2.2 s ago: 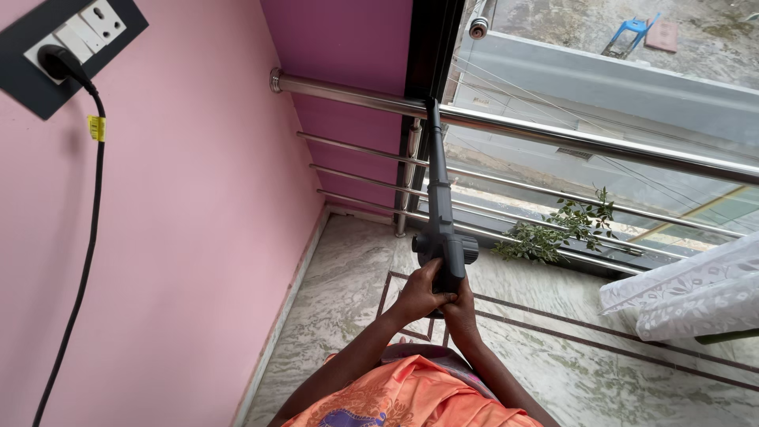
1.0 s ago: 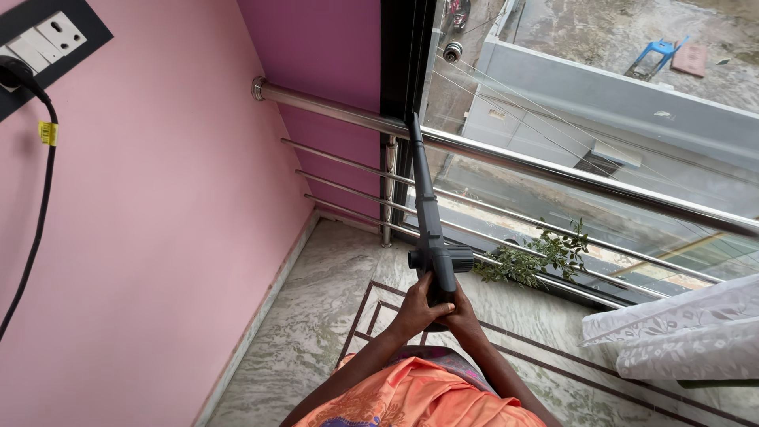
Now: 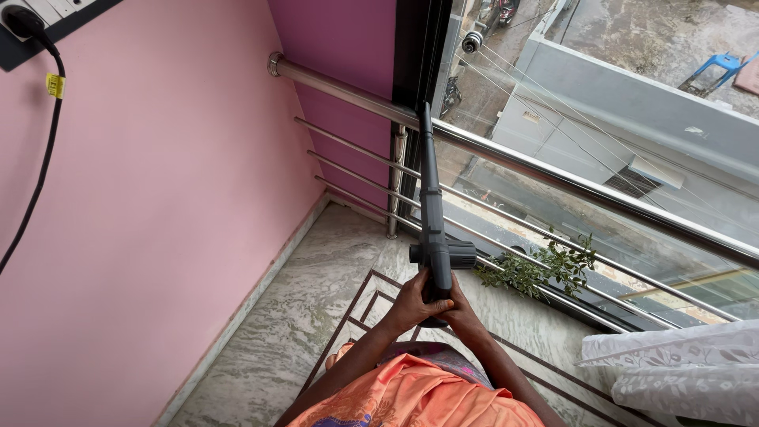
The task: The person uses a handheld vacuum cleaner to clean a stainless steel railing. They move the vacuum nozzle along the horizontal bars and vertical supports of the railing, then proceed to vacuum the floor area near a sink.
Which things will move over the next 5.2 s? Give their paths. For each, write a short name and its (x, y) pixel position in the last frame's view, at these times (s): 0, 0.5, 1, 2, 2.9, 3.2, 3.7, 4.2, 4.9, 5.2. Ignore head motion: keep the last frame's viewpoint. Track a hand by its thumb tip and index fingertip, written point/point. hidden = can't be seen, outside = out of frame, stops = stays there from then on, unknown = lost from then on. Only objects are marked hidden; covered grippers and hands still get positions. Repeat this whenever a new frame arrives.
dark gray handheld vacuum cleaner: (434, 235) (431, 229) (445, 213) (454, 104) outside outside outside outside outside (482, 6)
left hand: (452, 305)/(443, 275) (453, 298)/(442, 270) (462, 292)/(451, 260) (477, 205)/(462, 163) (481, 98)/(462, 39) (484, 68)/(463, 11) (484, 16)/outside outside (499, 82)/(478, 20) (497, 125)/(483, 67)
right hand: (432, 309)/(443, 267) (431, 305)/(442, 262) (437, 297)/(453, 252) (443, 213)/(456, 171) (443, 107)/(459, 61) (440, 81)/(462, 26) (444, 20)/outside (446, 0)/outside (456, 87)/(474, 41) (467, 125)/(477, 87)

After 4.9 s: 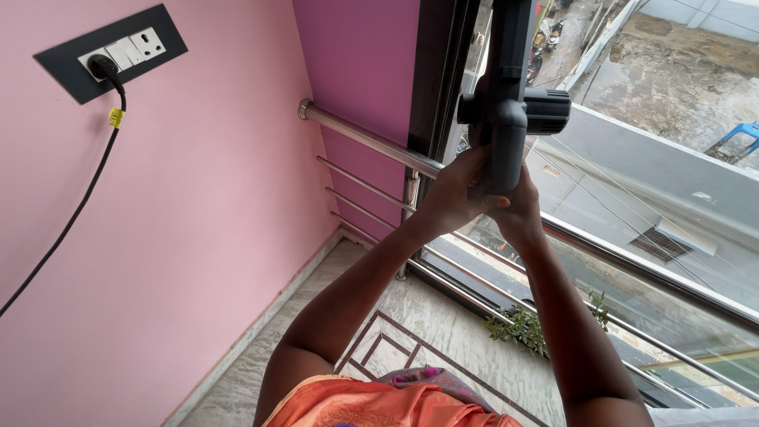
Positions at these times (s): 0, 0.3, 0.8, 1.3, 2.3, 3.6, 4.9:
dark gray handheld vacuum cleaner: (506, 89) (504, 132) (492, 198) (488, 253) (463, 304) (458, 311) (488, 261)
left hand: (511, 208)/(498, 146) (504, 247)/(498, 189) (494, 314)/(489, 262) (487, 364)/(482, 315) (464, 409)/(459, 365) (466, 391)/(461, 356) (500, 328)/(494, 300)
right hand: (471, 199)/(493, 158) (477, 232)/(492, 197) (465, 297)/(481, 263) (460, 343)/(477, 307) (441, 393)/(454, 352) (441, 388)/(458, 345) (470, 329)/(489, 288)

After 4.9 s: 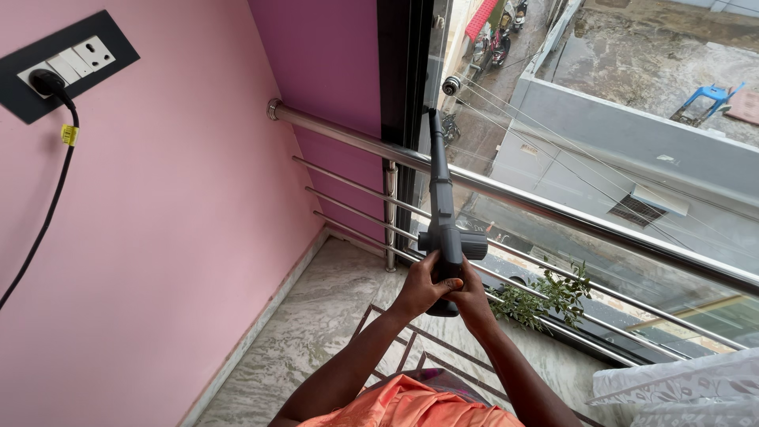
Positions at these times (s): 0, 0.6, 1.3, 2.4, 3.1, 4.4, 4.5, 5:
dark gray handheld vacuum cleaner: (444, 222) (454, 202) (449, 147) (451, 103) (446, 184) (433, 236) stops
left hand: (463, 283)/(454, 258) (472, 282)/(463, 246) (474, 242)/(456, 194) (472, 212)/(451, 153) (460, 273)/(451, 230) (448, 293)/(441, 267) (449, 294)/(442, 268) (444, 290)/(439, 268)
right hand: (439, 291)/(451, 249) (442, 284)/(454, 245) (439, 244)/(450, 200) (436, 206)/(448, 166) (430, 271)/(441, 235) (424, 303)/(435, 259) stops

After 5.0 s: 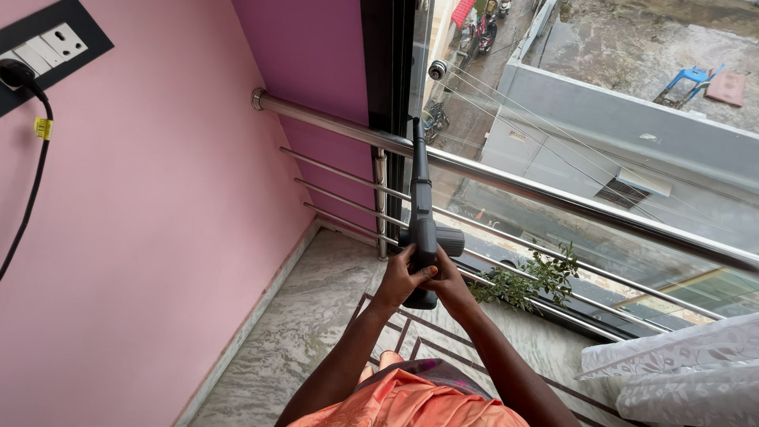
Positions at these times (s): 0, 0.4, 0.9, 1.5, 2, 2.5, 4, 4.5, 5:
dark gray handheld vacuum cleaner: (422, 219) (418, 212) (427, 217) (420, 224) (417, 242) (438, 270) (458, 289) (504, 298) (542, 295)
left hand: (438, 269)/(432, 249) (434, 257)/(426, 238) (438, 272)/(431, 245) (419, 282)/(420, 257) (402, 306)/(411, 274) (414, 334)/(425, 299) (436, 359)/(448, 328) (479, 362)/(492, 329) (515, 357)/(525, 321)
right hand: (420, 284)/(426, 239) (414, 272)/(420, 232) (415, 279)/(426, 239) (398, 288)/(414, 250) (378, 305)/(402, 269) (389, 327)/(421, 294) (412, 351)/(440, 316) (452, 354)/(481, 322) (487, 346)/(519, 315)

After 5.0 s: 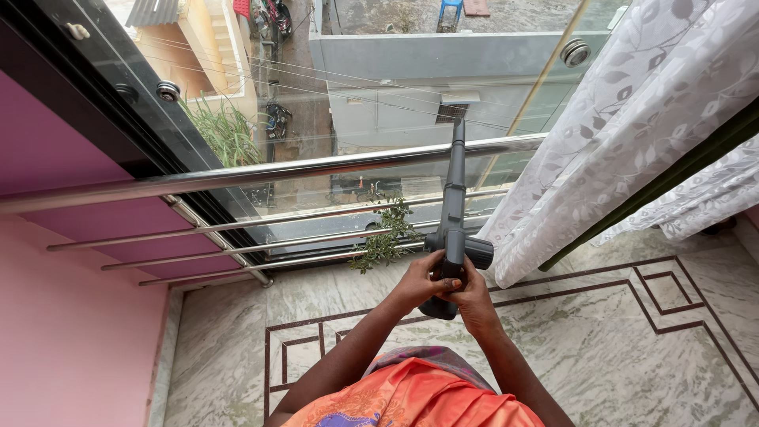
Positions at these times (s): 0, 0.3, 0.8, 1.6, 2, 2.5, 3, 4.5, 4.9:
dark gray handheld vacuum cleaner: (453, 225) (464, 216) (487, 212) (480, 202) (488, 205) (486, 210) (497, 204) (491, 204) (491, 201)
left hand: (460, 286)/(454, 252) (470, 273)/(466, 242) (484, 263)/(484, 235) (481, 259)/(477, 228) (480, 263)/(480, 234) (480, 270)/(481, 236) (477, 273)/(486, 234) (470, 275)/(479, 234) (467, 279)/(474, 235)
right hand: (436, 292)/(446, 252) (446, 280)/(454, 242) (461, 267)/(474, 235) (458, 263)/(470, 227) (457, 264)/(474, 229) (460, 270)/(478, 235) (456, 268)/(480, 239) (454, 275)/(474, 240) (452, 279)/(472, 244)

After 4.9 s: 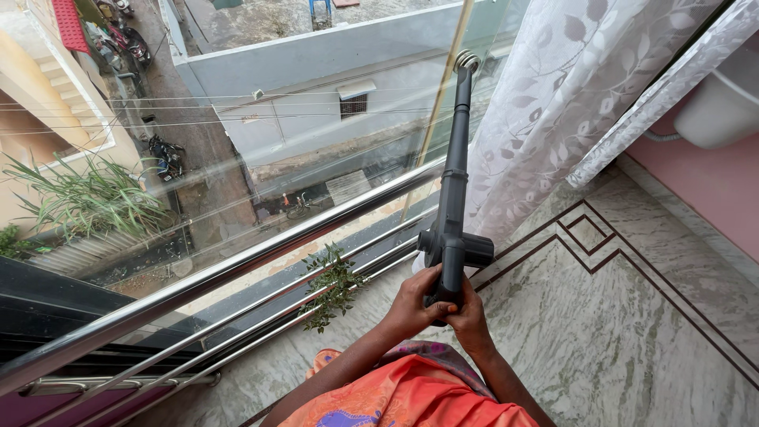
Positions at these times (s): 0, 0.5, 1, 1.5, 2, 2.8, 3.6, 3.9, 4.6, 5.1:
dark gray handheld vacuum cleaner: (451, 223) (453, 216) (456, 218) (452, 227) (449, 241) (446, 267) (448, 276) (444, 267) (439, 267) (439, 277)
left hand: (457, 311)/(448, 264) (459, 304)/(450, 256) (460, 295)/(451, 251) (454, 294)/(451, 257) (454, 310)/(448, 272) (467, 346)/(451, 305) (466, 330)/(453, 299) (462, 310)/(449, 283) (463, 312)/(450, 287) (462, 323)/(450, 296)
right hand: (439, 309)/(446, 268) (438, 300)/(446, 261) (439, 294)/(449, 259) (436, 297)/(446, 261) (436, 314)/(445, 277) (450, 348)/(450, 309) (448, 337)/(447, 304) (445, 321)/(442, 291) (444, 322)/(442, 292) (446, 331)/(441, 300)

